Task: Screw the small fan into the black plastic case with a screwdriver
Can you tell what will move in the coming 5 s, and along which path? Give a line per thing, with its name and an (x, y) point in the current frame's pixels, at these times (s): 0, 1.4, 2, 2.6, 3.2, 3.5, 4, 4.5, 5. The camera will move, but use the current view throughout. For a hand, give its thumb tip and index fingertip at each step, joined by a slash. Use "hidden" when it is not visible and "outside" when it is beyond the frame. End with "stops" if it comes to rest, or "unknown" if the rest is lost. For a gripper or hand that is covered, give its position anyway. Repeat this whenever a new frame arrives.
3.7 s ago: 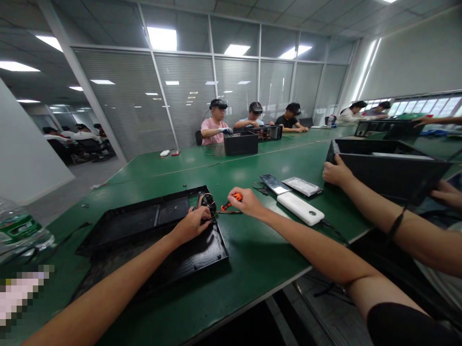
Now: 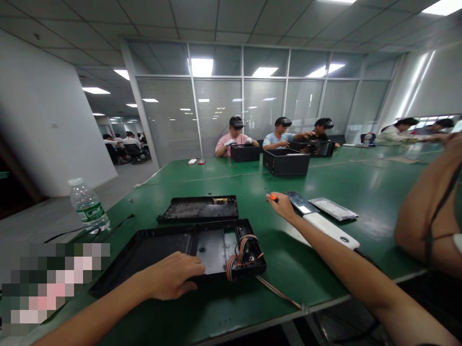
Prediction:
orange and black screwdriver: hidden (243, 259) (239, 257) (238, 256) (238, 255) (238, 255) (239, 255) (242, 248) (252, 204)
black plastic case panel with wires: (189, 254) (185, 246) (178, 247) stops
left hand: (194, 287)/(195, 281) (215, 217)/(217, 218) (230, 219)/(232, 221) (229, 218)/(228, 223) (230, 220)/(230, 221) (230, 219)/(230, 221) (229, 221)/(229, 222) (230, 222)/(233, 221) (231, 221)/(235, 217)

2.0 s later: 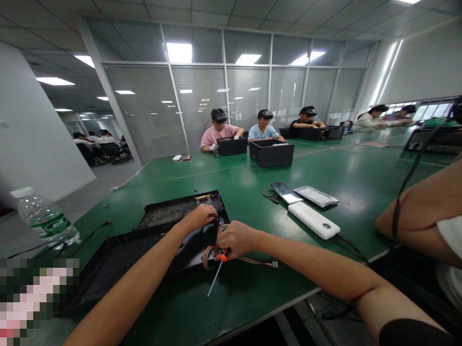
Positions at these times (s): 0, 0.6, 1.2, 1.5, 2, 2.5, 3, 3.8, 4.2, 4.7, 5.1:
orange and black screwdriver: (223, 259) (222, 258) (222, 257) (222, 257) (223, 257) (226, 250) (235, 201) (236, 207) (236, 207) (231, 207) (231, 207)
right hand: (221, 260)/(225, 250) (221, 259)/(225, 250) (221, 259)/(224, 250) (220, 259)/(225, 250) (220, 259)/(226, 250) (221, 249)/(221, 241) (241, 197)/(243, 200) (239, 206)/(240, 205) (239, 206)/(240, 205) (238, 205)/(237, 199) (237, 206)/(236, 203)

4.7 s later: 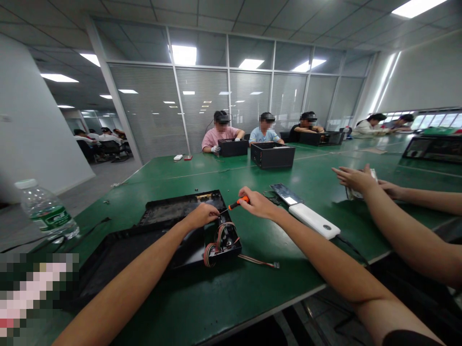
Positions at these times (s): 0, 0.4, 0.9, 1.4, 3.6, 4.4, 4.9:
orange and black screwdriver: (234, 205) (233, 205) (233, 204) (232, 204) (255, 241) (244, 278) (240, 271)
black plastic case panel with wires: (157, 254) (156, 253) (156, 253) (156, 252) (166, 216) stops
black plastic panel with gold strip: (183, 208) (183, 208) (183, 208) (183, 208) (165, 267) (176, 258) (173, 256)
left hand: (218, 218)/(220, 219) (218, 218)/(220, 219) (218, 218)/(221, 218) (219, 218)/(223, 218) (155, 307)/(154, 310) (189, 240)/(192, 215) (202, 230)/(203, 233)
right hand: (241, 203)/(239, 198) (240, 204)/(238, 201) (238, 199)/(238, 194) (236, 200)/(236, 195) (251, 251)/(248, 247) (240, 278)/(239, 258) (237, 271)/(235, 254)

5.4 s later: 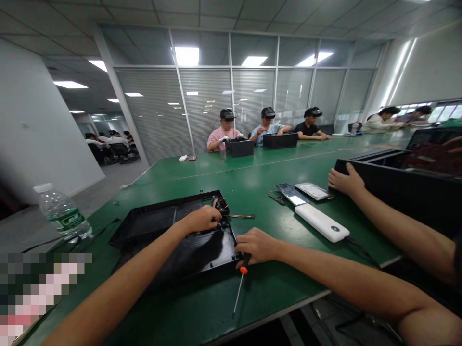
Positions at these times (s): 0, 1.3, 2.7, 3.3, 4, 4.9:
orange and black screwdriver: (243, 270) (243, 271) (240, 206) (233, 208) (241, 207) (237, 204)
left hand: (217, 223)/(219, 225) (227, 226)/(227, 225) (225, 228)/(225, 226) (226, 227)/(226, 226) (227, 226)/(227, 227) (223, 235)/(219, 238)
right hand: (240, 271)/(238, 254) (240, 271)/(238, 254) (245, 202)/(244, 202) (236, 205)/(235, 198) (243, 197)/(247, 199) (238, 220)/(237, 216)

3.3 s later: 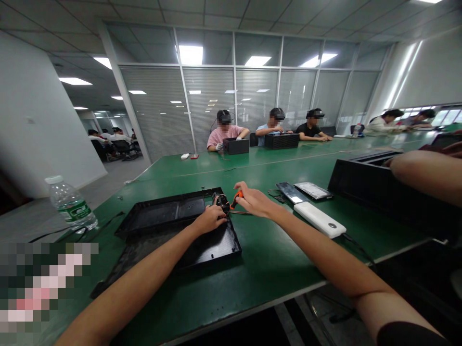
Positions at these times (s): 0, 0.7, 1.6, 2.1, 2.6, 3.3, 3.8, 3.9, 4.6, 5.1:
orange and black screwdriver: (235, 202) (242, 201) (239, 198) (245, 286) (219, 226) (248, 262) (234, 252) (234, 254) stops
black plastic case panel with wires: (175, 211) (175, 211) (175, 211) (175, 212) (170, 200) (177, 244) (173, 243) (173, 243) (165, 242) (164, 244)
black plastic panel with gold strip: (180, 250) (181, 250) (185, 248) (186, 261) (182, 220) (190, 201) stops
left hand: (227, 221)/(227, 220) (228, 220)/(228, 221) (225, 227)/(221, 230) (193, 223)/(194, 218) (186, 214)/(186, 210) (191, 268)/(191, 258) (190, 229)/(195, 206) (191, 227)/(197, 214) (217, 210)/(220, 206) (221, 214)/(221, 213)
right hand: (237, 199)/(236, 192) (244, 192)/(248, 194) (239, 213)/(238, 209) (241, 276)/(249, 268) (222, 224)/(225, 220) (241, 256)/(241, 242) (231, 250)/(235, 240) (230, 250)/(235, 240) stops

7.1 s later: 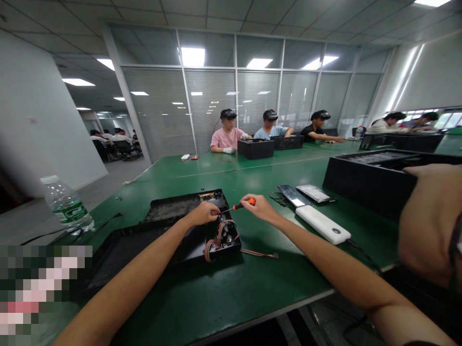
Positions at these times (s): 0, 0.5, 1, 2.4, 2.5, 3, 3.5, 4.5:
orange and black screwdriver: (238, 207) (238, 206) (237, 206) (217, 193) (219, 196) (249, 180) (235, 212) (232, 273)
black plastic case panel with wires: (159, 249) (160, 249) (159, 249) (159, 248) (158, 248) (159, 251) (161, 249) (169, 247)
left hand: (218, 217)/(220, 217) (219, 217)/(220, 217) (218, 218)/(220, 217) (217, 218)/(220, 219) (217, 218)/(219, 219) (217, 217)/(220, 217) (217, 217)/(220, 216) (190, 214)/(196, 210)
right hand: (243, 203)/(241, 204) (242, 201)/(241, 203) (242, 201)/(241, 202) (214, 198)/(219, 193) (218, 197)/(227, 194) (256, 187)/(255, 191) (233, 229)/(232, 226) (222, 271)/(228, 257)

